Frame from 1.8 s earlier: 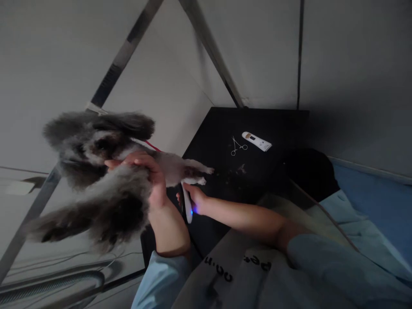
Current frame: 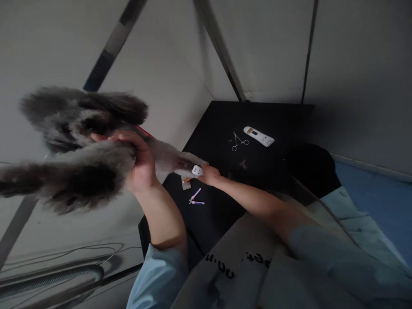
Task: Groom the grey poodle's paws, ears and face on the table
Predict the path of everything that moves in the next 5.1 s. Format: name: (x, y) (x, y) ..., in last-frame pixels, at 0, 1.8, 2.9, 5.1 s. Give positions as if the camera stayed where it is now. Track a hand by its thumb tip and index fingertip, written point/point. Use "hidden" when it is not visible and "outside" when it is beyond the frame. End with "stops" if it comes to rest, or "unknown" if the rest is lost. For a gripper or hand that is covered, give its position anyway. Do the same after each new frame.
white cordless clipper with blue light: hidden (199, 171) (199, 184) hidden
left hand: (100, 136)/(105, 145) (93, 137)/(99, 139) (104, 138)/(106, 133) (91, 140)/(95, 141)

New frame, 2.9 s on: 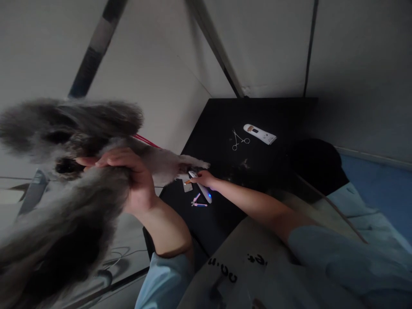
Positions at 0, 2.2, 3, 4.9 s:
left hand: (94, 156)/(94, 153) (79, 161)/(84, 162) (82, 164)/(84, 164) (81, 167)/(81, 165)

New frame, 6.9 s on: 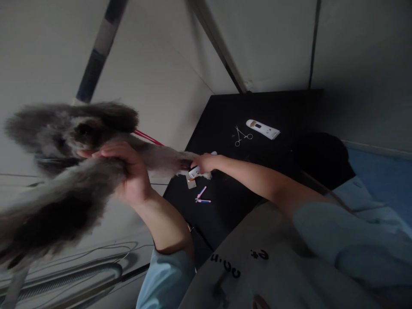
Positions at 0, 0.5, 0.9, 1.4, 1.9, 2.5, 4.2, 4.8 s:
grey poodle: (97, 163) (100, 164) (102, 160) (103, 158) (102, 160) (99, 159) (179, 174) (187, 187)
white cordless clipper with blue light: (202, 167) (194, 173) (193, 174) (190, 176) (196, 177) (190, 171) (254, 153) (254, 154)
left hand: (93, 152)/(100, 154) (102, 157)/(116, 149) (102, 157)/(101, 147) (103, 151)/(100, 133) (102, 150)/(101, 143) (97, 153)/(94, 146) (196, 182)/(201, 185) unknown
right hand: (201, 173)/(194, 172) (191, 179)/(189, 173) (185, 181)/(184, 176) (181, 181)/(183, 177) (187, 177)/(191, 169) (187, 171)/(185, 164) (252, 158)/(250, 145) (213, 193)/(188, 187)

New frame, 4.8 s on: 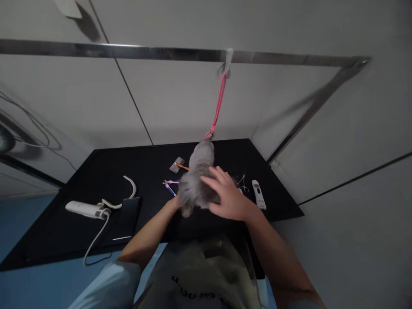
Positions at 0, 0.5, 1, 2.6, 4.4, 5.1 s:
grey poodle: (200, 176) (199, 177) (196, 183) (193, 187) (202, 186) (200, 188)
metal forceps: (243, 183) (243, 183) (243, 183) hidden (215, 254) (224, 258)
right hand: (211, 200)/(201, 177) (204, 188)/(201, 187) (200, 210)/(207, 203) unknown

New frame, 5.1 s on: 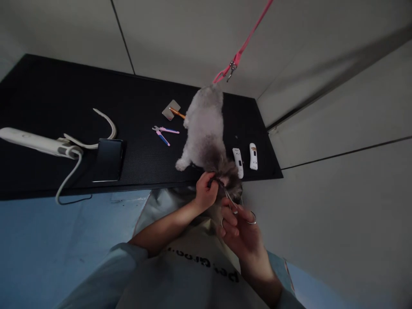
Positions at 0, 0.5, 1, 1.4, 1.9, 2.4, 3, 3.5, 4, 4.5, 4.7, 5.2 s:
grey poodle: (207, 139) (210, 140) (213, 142) (214, 142) (214, 141) (215, 141) (215, 140) (215, 140) (215, 139) (217, 140) (218, 140) (213, 138)
metal forceps: (232, 205) (232, 209) (238, 217) (239, 215) (239, 212) (243, 212) (243, 211) (243, 215) (242, 213) (237, 201) (242, 222) (231, 178)
left hand: (214, 180)/(218, 177) (219, 185)/(224, 182) (224, 187)/(228, 185) (226, 187)/(231, 183) (228, 186)/(233, 179) (230, 186)/(235, 180) (229, 186)/(235, 181) (229, 186)/(235, 181) (230, 185)/(235, 182) (235, 182)/(235, 188) (232, 175)/(234, 181) (173, 173)/(175, 181)
right hand: (236, 205)/(227, 205) (242, 205)/(225, 205) (244, 217)/(237, 216) (259, 213)/(236, 216) (255, 211)/(232, 213) (242, 209)/(236, 208) (258, 211)/(238, 215) (245, 214)/(237, 215) (242, 213)/(235, 214) (247, 215)/(229, 211) (245, 252)/(232, 239) (215, 180)/(227, 173)

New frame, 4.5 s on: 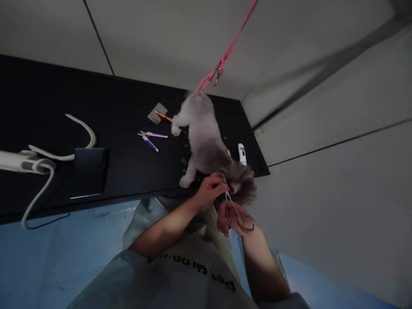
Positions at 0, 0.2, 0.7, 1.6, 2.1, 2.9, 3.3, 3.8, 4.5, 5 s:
metal forceps: (230, 203) (237, 225) (223, 181) (226, 188) (231, 211) (221, 203) (224, 204) stops
left hand: (227, 185)/(227, 191) (224, 178)/(226, 183) (163, 180)/(166, 189) (201, 179)/(202, 175) (204, 185)/(207, 181) (208, 190)/(211, 182) stops
right hand: (241, 217)/(223, 214) (242, 255)/(228, 243) (207, 184)/(219, 175) (214, 191)/(216, 187) (245, 213)/(221, 213) (222, 208)/(213, 210) (226, 203)/(218, 213) (228, 205)/(220, 213) (224, 208)/(219, 213) (231, 206)/(221, 212)

